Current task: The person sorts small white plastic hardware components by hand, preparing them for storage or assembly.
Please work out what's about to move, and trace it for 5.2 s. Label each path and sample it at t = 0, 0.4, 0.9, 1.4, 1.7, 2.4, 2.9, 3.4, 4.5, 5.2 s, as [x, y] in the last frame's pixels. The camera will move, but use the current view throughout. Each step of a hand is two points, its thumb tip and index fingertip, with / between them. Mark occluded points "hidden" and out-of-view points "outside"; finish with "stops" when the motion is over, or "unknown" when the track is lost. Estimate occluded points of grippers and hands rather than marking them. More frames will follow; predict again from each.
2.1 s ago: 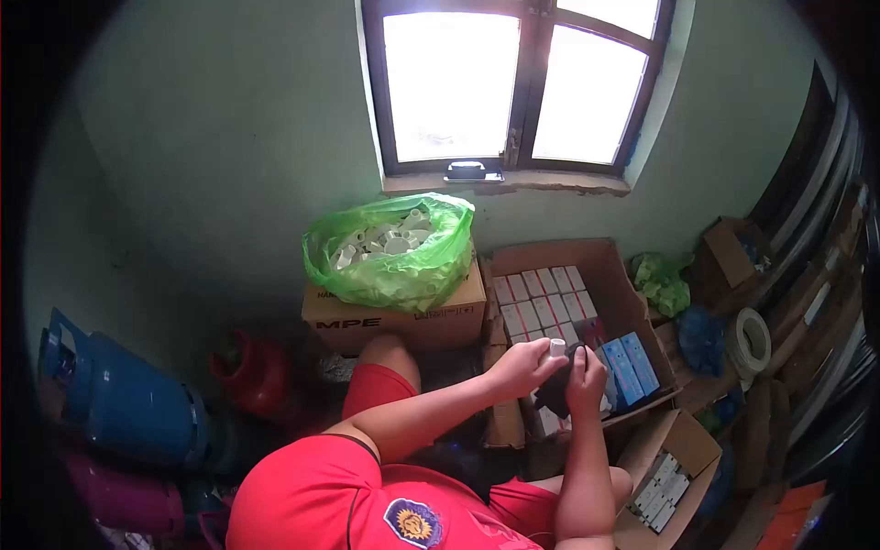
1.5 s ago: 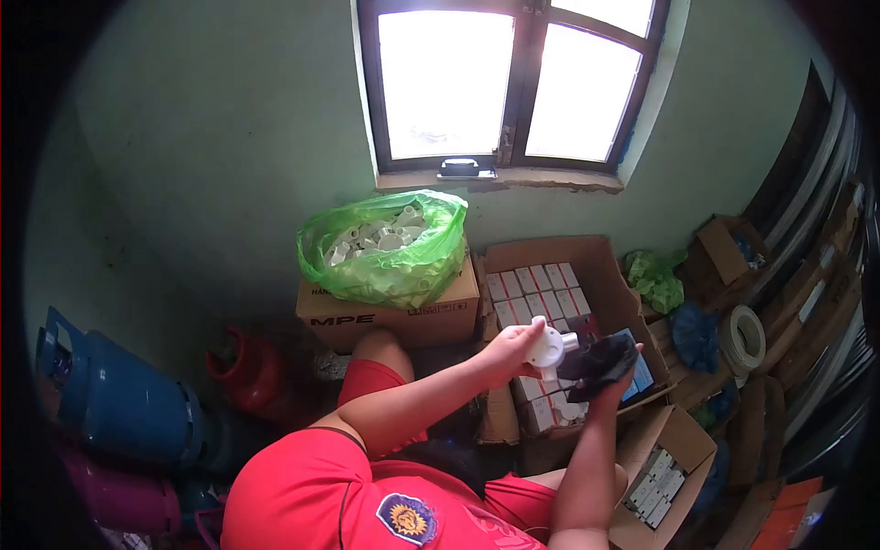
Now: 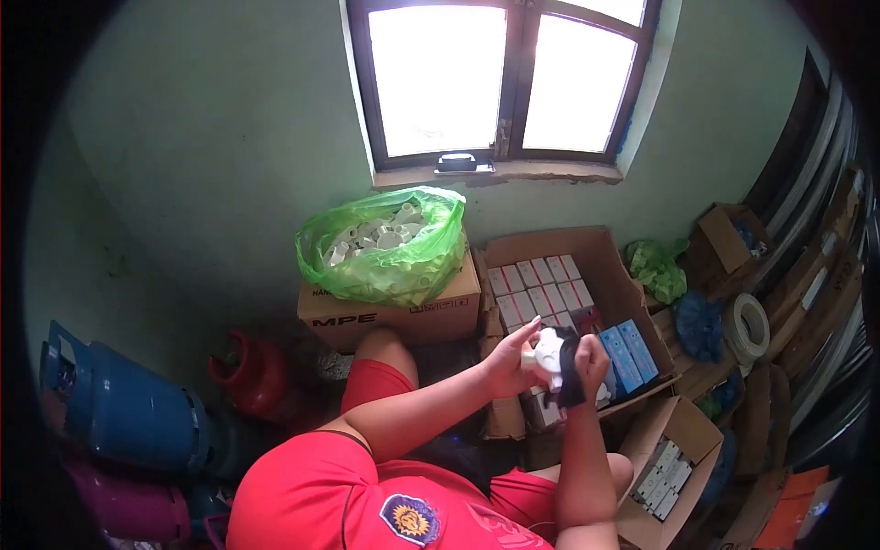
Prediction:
black cloth with white stripe: [569, 368] [596, 370] [576, 376] [565, 333] [602, 337] [611, 339] [671, 383] [664, 372] [658, 370] [656, 372]
white round plastic junction box: [549, 356] [571, 354] [563, 345] [543, 357] [569, 354] [578, 369] [548, 370] [559, 374] stops
left hand: [538, 320]/[554, 336] [571, 369]/[572, 347] [563, 364]/[567, 349] [546, 317]/[550, 340] [561, 340]/[569, 339] [580, 376]/[585, 364] [551, 361]/[543, 360] [555, 370]/[550, 370] stops
right hand: [584, 337]/[580, 355] [615, 334]/[590, 340] [594, 330]/[583, 354] [564, 336]/[567, 333] [634, 335]/[615, 324] [615, 331]/[616, 333] [697, 386]/[692, 373] [690, 374]/[685, 363] [688, 372]/[681, 360] [686, 371]/[681, 358]

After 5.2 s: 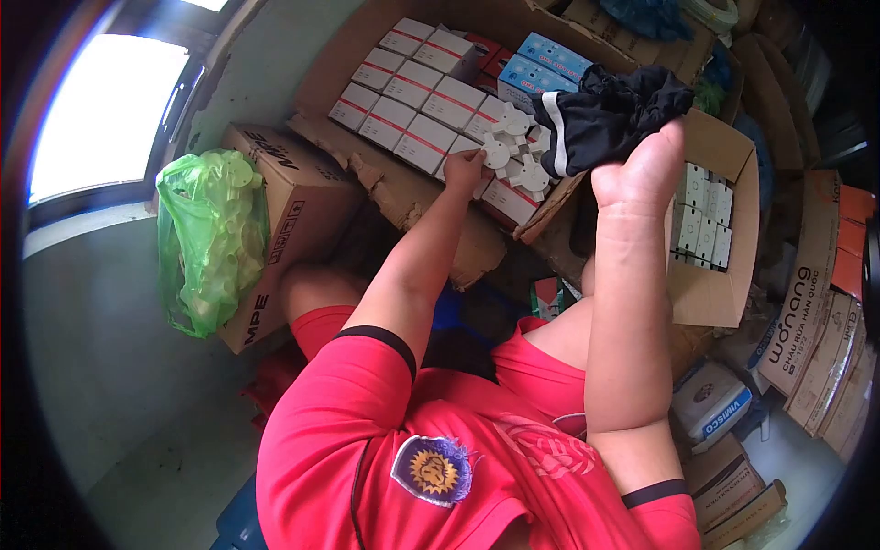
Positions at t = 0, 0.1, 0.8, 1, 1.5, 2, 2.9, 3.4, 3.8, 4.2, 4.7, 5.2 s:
left hand: [484, 152]/[485, 154] [485, 152]/[485, 153] [481, 152]/[483, 155] [477, 151]/[482, 152] [479, 171]/[477, 154] [479, 171]/[475, 155] [478, 172]/[477, 157] [475, 164]/[467, 144] [522, 215]/[527, 202] [525, 210]/[528, 197] [520, 196]/[513, 181] [517, 192]/[514, 183]
right hand: [669, 98]/[643, 74] [669, 98]/[641, 74] [671, 93]/[645, 75] [669, 91]/[641, 74] [662, 93]/[633, 72] [653, 88]/[623, 66] [664, 89]/[638, 68] [664, 88]/[632, 63] [663, 104]/[640, 86] [661, 100]/[641, 85] [663, 104]/[640, 85] [662, 95]/[636, 72]

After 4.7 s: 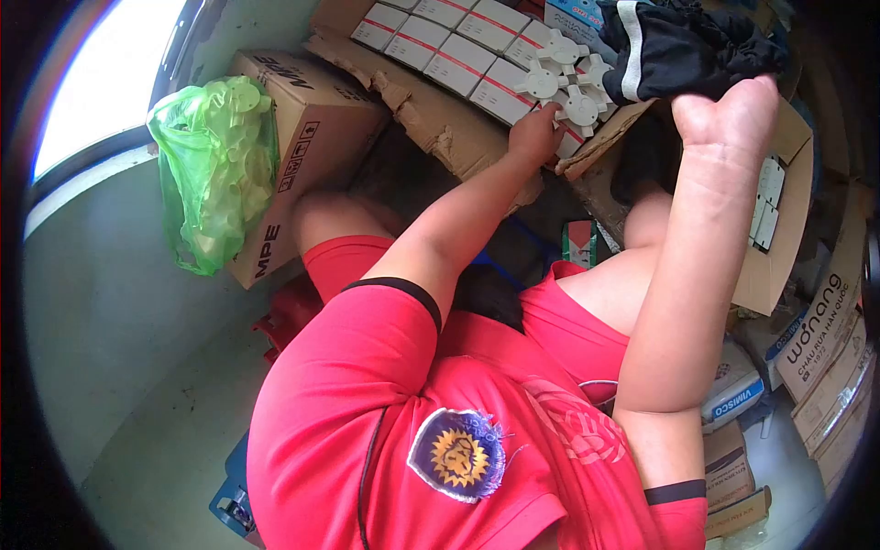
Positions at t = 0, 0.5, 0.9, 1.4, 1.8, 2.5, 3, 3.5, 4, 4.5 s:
black cloth with white stripe: [687, 49] [683, 49] [683, 49] [697, 42] outside outside [305, 185] [458, 195] [441, 93] [361, 119]
white round plastic junction box: hidden hidden hidden hidden hidden [183, 195] [348, 208] [407, 179] [344, 118] [364, 115]
left hand: [564, 128]/[558, 112] [561, 124]/[558, 115] [558, 121]/[558, 109] [557, 117]/[553, 103] [131, 193]/[135, 188] [173, 205]/[168, 199] [318, 161]/[336, 146] [414, 189]/[393, 144] [289, 96]/[343, 80] [317, 87]/[357, 74]
right hand: [745, 57]/[719, 30] [747, 47]/[717, 15] [742, 40]/[707, 5] [760, 38]/outside [730, 5]/outside unknown

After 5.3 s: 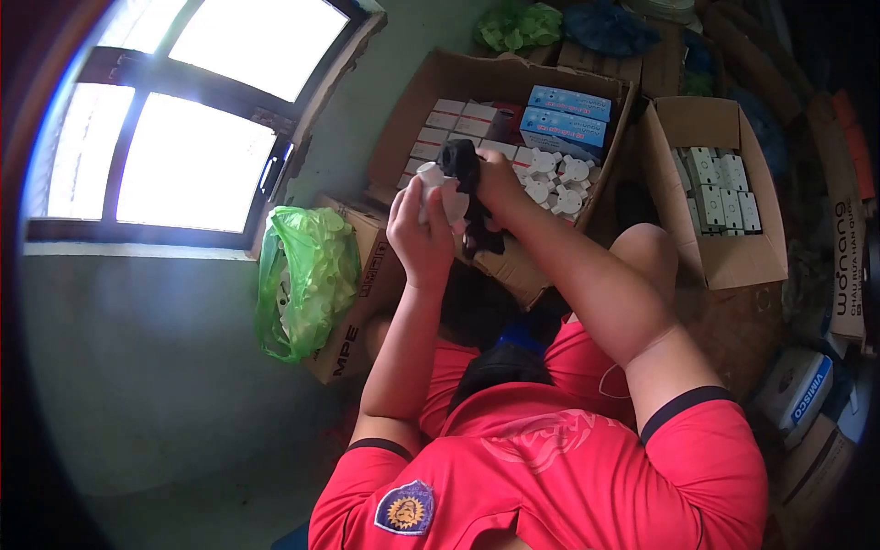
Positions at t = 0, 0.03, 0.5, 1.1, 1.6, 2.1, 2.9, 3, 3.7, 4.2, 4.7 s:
black cloth with white stripe: [469, 190] [471, 195] [463, 190] [441, 189] [463, 204] [472, 225] [456, 193] [452, 206] [457, 217] [492, 229] [492, 184]
white round plastic junction box: [443, 195] [444, 194] [444, 206] [419, 191] [428, 195] [427, 212] [435, 210] [429, 224] [438, 227] [461, 220] [448, 205]
left hand: [432, 188]/[425, 177] [434, 187]/[425, 176] [438, 175]/[433, 181] [392, 181]/[411, 186] [434, 185]/[422, 172] [443, 217]/[424, 194] [408, 212]/[428, 202] [401, 215]/[424, 208] [427, 203]/[443, 221] [471, 230]/[456, 206] [419, 199]/[442, 190]
right hand: [457, 151]/[452, 164] [456, 156]/[450, 169] [451, 168]/[469, 177] [435, 185]/[443, 157] [448, 167]/[436, 167] [449, 196]/[444, 211] [446, 190]/[462, 171] [443, 202]/[457, 182] [443, 198]/[458, 196] [466, 207]/[460, 223] [461, 174]/[461, 161]

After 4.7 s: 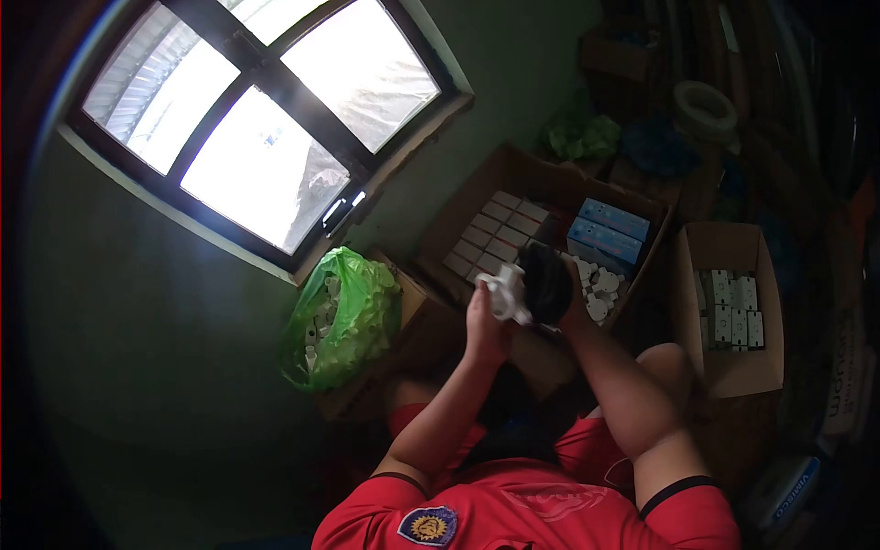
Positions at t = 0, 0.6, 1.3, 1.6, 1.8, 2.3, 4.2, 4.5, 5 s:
black cloth with white stripe: [546, 283] [540, 271] [576, 262] [513, 306] [549, 290] [563, 285] [578, 248] [565, 254] [505, 272]
white round plastic junction box: [505, 293] [505, 271] [576, 278] [596, 280] [606, 275] [610, 277] hidden hidden hidden
left hand: [482, 281]/[502, 279] [490, 262]/[508, 256] [539, 279]/[538, 272] [583, 293]/[582, 281] [594, 286]/[594, 276] [595, 287]/[596, 277] [560, 286]/[552, 265] [391, 292]/[384, 282] [319, 368]/[313, 371]
right hand: [523, 269]/[524, 258] [534, 254]/[543, 244] [521, 276]/[533, 258] [499, 318]/[509, 296] [518, 295]/[530, 274] [538, 274]/[550, 259] [621, 225]/[592, 212] [552, 244]/[549, 220] [526, 279]/[521, 233]

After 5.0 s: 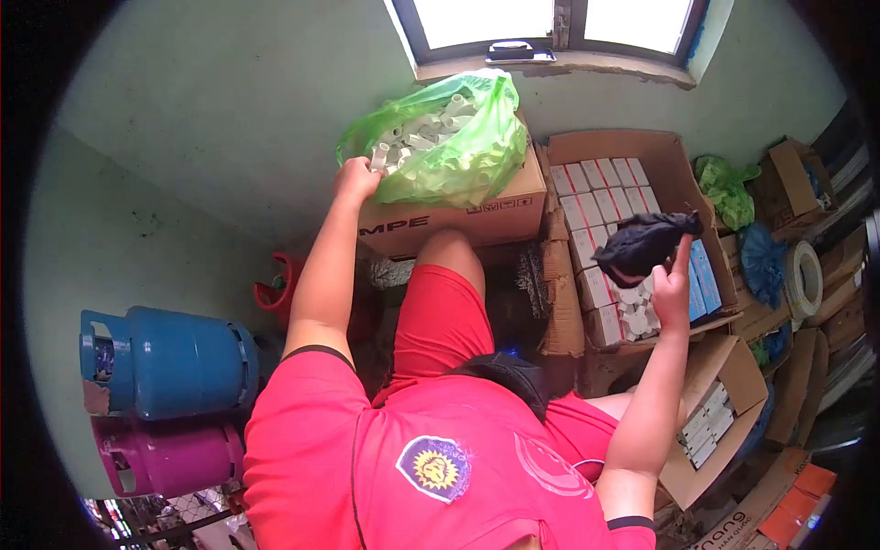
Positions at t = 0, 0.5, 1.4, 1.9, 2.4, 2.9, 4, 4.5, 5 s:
black cloth with white stripe: [643, 243] [668, 232] [652, 291] [624, 331] [629, 277] [616, 298] [611, 299] [626, 257] [618, 266]
white round plastic junction box: [381, 159] [476, 179] [635, 280] [632, 286] [607, 264] [607, 279] [614, 272] [605, 238] [589, 268]
left hand: [380, 171]/[368, 170] [460, 137]/[468, 147] [646, 243]/[641, 269] [633, 306]/[635, 275] [605, 234]/[613, 257] [615, 244]/[621, 270] [625, 243]/[624, 270] [591, 224]/[608, 237] [600, 227]/[605, 257]
right hand: [656, 267]/[681, 230] [670, 240]/[713, 228] [673, 256]/[664, 255] [630, 255]/[612, 255] [659, 249]/[645, 234] [631, 273]/[638, 268] [647, 271]/[639, 279] [648, 247]/[644, 250] [612, 265]/[625, 246]

